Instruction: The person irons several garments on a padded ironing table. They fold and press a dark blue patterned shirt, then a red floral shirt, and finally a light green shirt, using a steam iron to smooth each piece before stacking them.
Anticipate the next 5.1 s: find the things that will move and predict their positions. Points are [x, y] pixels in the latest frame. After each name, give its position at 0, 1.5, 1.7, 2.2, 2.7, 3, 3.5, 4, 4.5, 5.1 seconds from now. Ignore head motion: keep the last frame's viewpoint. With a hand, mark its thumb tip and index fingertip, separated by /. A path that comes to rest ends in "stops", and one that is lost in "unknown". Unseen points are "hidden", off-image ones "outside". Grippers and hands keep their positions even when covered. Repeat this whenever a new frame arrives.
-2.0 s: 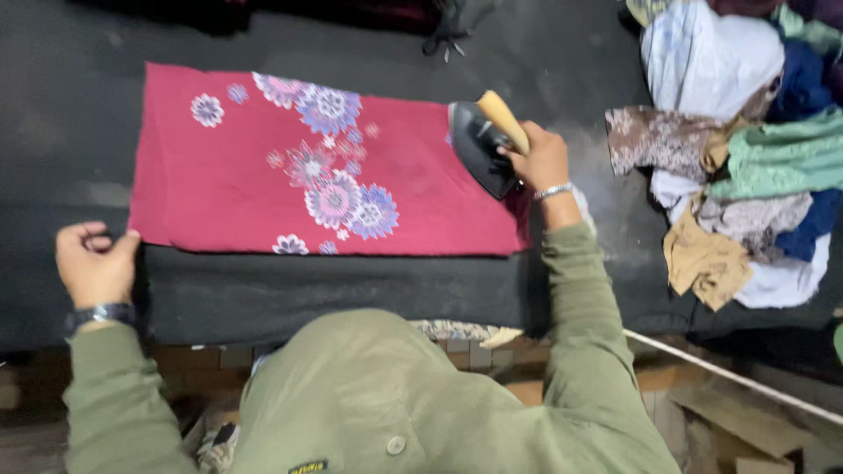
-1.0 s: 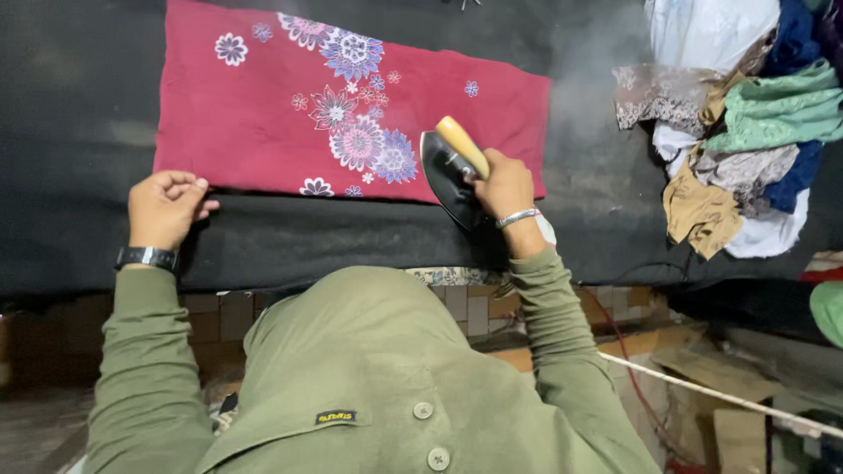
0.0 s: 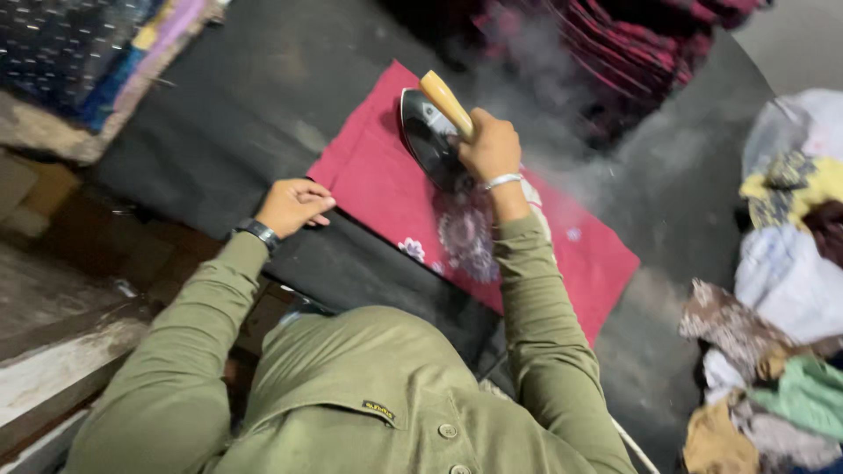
steam iron with wooden handle: [433, 130] [425, 185] [401, 165] [425, 226] [486, 262] [565, 246] [573, 295] [681, 346] [671, 353] [671, 353]
red floral shirt: [468, 211] [484, 185] [484, 185] [484, 185] [484, 185] [484, 185] [484, 185] [484, 185] [475, 192] [586, 169]
left hand: [328, 202]/[329, 199] [225, 147]/[226, 167] [319, 165]/[306, 174] [222, 167]/[229, 178] [152, 188]/[166, 196] [223, 169]/[224, 187] [358, 187]/[353, 185] [394, 199]/[389, 159] [523, 307]/[563, 269] [543, 61]/[580, 56]
right hand: [451, 138]/[470, 133] [444, 197]/[454, 177] [425, 172]/[433, 153] [455, 228]/[462, 216] [512, 265]/[524, 252] [577, 255]/[593, 250] [589, 303]/[606, 295] [702, 357]/[724, 366] [566, 297]/[578, 312] [572, 323]/[587, 304]

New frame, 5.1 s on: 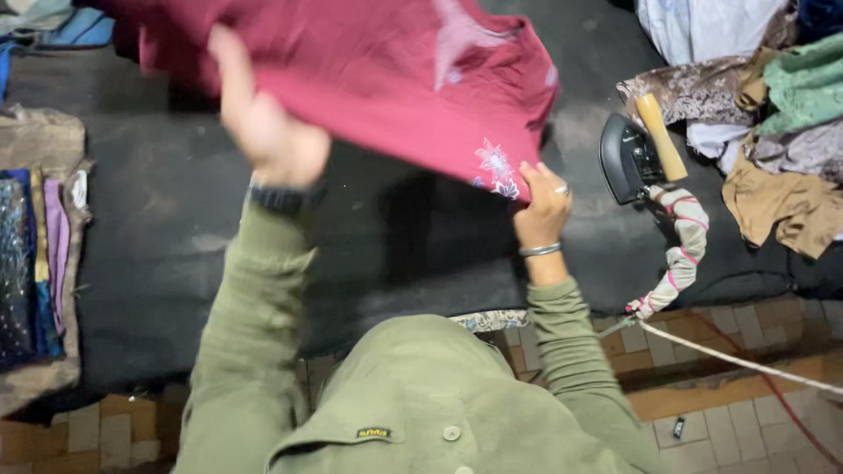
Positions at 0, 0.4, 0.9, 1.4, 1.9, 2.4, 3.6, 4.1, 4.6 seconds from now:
steam iron with wooden handle: [636, 154] [636, 154] [636, 154] [639, 140] [477, 162] [521, 171] [462, 189] [386, 169] [271, 151]
red floral shirt: [382, 86] [406, 182] [404, 177] [391, 178] [391, 178] [391, 178] [391, 178] [391, 178] [405, 186]
left hand: [240, 54]/[269, 16] [276, 227]/[290, 210] [270, 224]/[234, 222] [372, 238]/[353, 210] [363, 250]/[344, 219] [369, 245]/[352, 215] [320, 227]/[306, 205] [255, 263]/[241, 253] [255, 257]/[250, 258]
right hand: [527, 195]/[521, 172] [521, 228]/[510, 212] [557, 215]/[580, 179] [643, 142]/[675, 137] [511, 160]/[513, 142] [553, 163]/[560, 149] [477, 187]/[488, 173] [411, 164]/[420, 150] [307, 145]/[313, 130]

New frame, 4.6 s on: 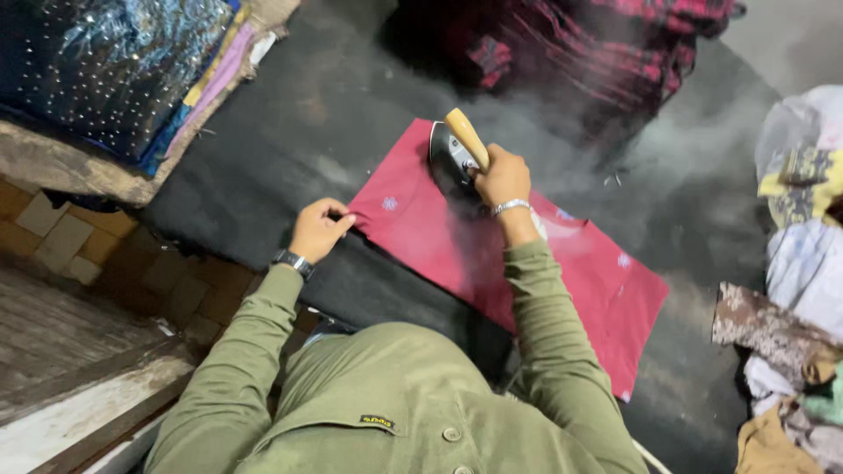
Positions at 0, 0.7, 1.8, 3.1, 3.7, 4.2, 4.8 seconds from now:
steam iron with wooden handle: [456, 159] [447, 213] [488, 306] [550, 304] [680, 360] [694, 341] [694, 341]
red floral shirt: [501, 250] [509, 238] [492, 248] [492, 248] [492, 248] [492, 248] [466, 193]
left hand: [354, 217]/[348, 214] [348, 199]/[343, 203] [274, 196]/[279, 193] [467, 278]/[473, 270] [427, 266]/[433, 262] [517, 319]/[529, 286] [518, 198]/[527, 205]
right hand: [472, 170]/[487, 163] [468, 215]/[479, 205] [502, 305]/[516, 299] [569, 321]/[578, 313] [709, 373]/[712, 372] [568, 377]/[592, 388] [452, 288]/[505, 279]

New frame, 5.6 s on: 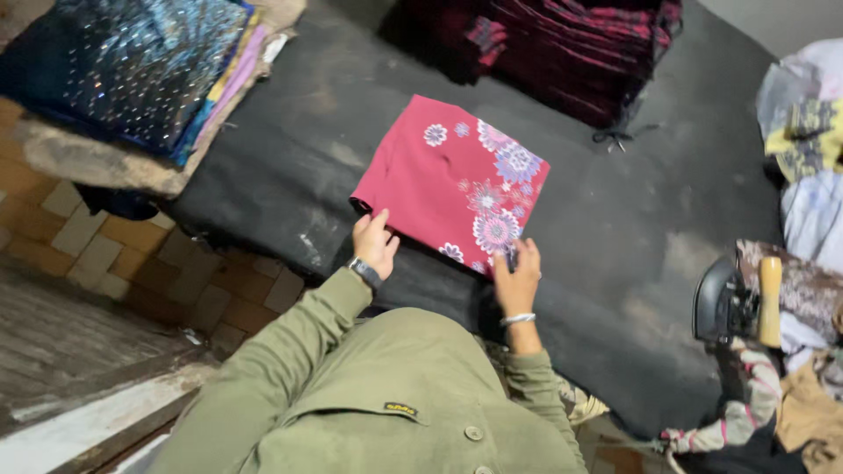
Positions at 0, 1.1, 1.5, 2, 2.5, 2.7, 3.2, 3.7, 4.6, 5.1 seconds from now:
red floral shirt: [454, 184] outside outside [94, 175] stops
light green shirt with lace cuffs: [752, 452] [752, 452] [752, 452] [752, 452] [752, 452] [752, 452] [752, 452] outside [495, 361] [399, 340]
brown and white patterned garment: outside outside outside outside outside outside outside outside outside [662, 435]
left hand: [385, 212]/[382, 208] outside outside [56, 85]/outside [382, 298]/[396, 272] [372, 295]/[381, 275] [352, 295]/[363, 272] [374, 290]/[381, 267] [462, 339]/[479, 309] [465, 338]/[478, 314]
right hand: [499, 254]/[516, 241] [153, 104]/[153, 27] [98, 120]/[120, 76] [337, 268]/[354, 249] [419, 335]/[431, 326] [580, 388]/[602, 389] [714, 467]/[710, 470] [752, 403]/[752, 400] [379, 440]/[363, 430] [540, 406]/[557, 397]

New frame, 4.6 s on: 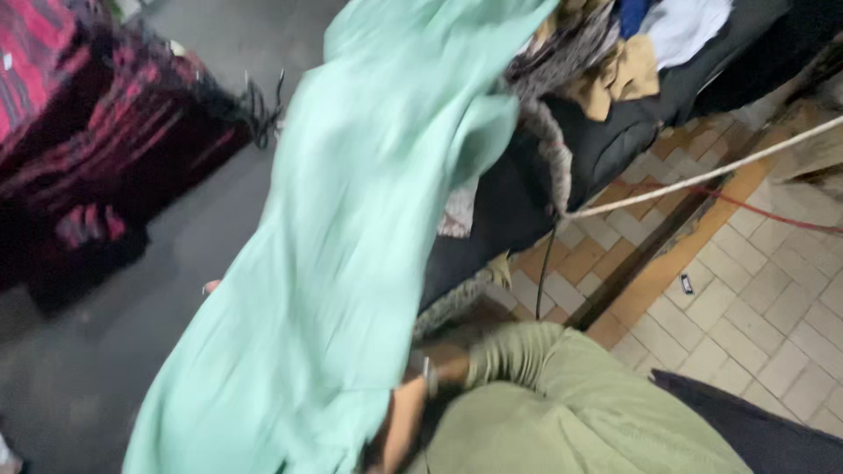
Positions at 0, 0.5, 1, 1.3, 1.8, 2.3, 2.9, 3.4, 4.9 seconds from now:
light green shirt with lace cuffs: [349, 250] [246, 365] [278, 390] [275, 372] [237, 375] [267, 388] [237, 435] outside [301, 218]
brown and white patterned garment: [547, 72] [516, 97] hidden hidden hidden hidden hidden hidden [547, 66]
left hand: [312, 274]/[287, 241] [301, 277]/[285, 249] [286, 373]/[273, 358] [232, 444]/[223, 445] [144, 451]/[141, 451] outside outside/[193, 473] outside unknown
right hand: [352, 417]/[346, 421] [456, 200]/[456, 177] unknown

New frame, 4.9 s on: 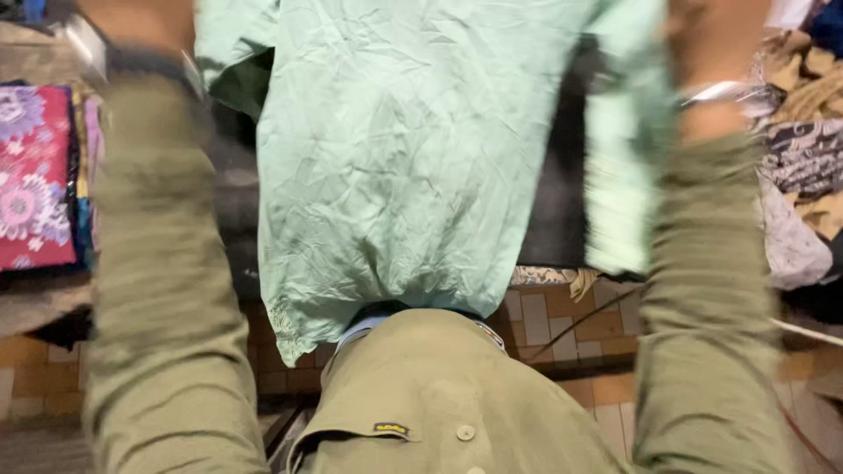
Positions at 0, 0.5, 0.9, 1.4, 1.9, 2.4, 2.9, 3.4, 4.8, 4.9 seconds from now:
light green shirt with lace cuffs: [402, 151] [389, 171] [391, 175] [390, 173] [426, 178] [470, 150] [441, 159] [406, 180] [367, 174] [367, 174]
right hand: [671, 29]/[679, 29] [500, 223]/[523, 212] [649, 188]/[610, 188] [543, 261]/[556, 249] [557, 278]/[573, 276] [740, 146]/[753, 122] [608, 124]/[646, 93] [530, 88]/[543, 90] [416, 165]/[425, 140] [413, 167]/[420, 141]

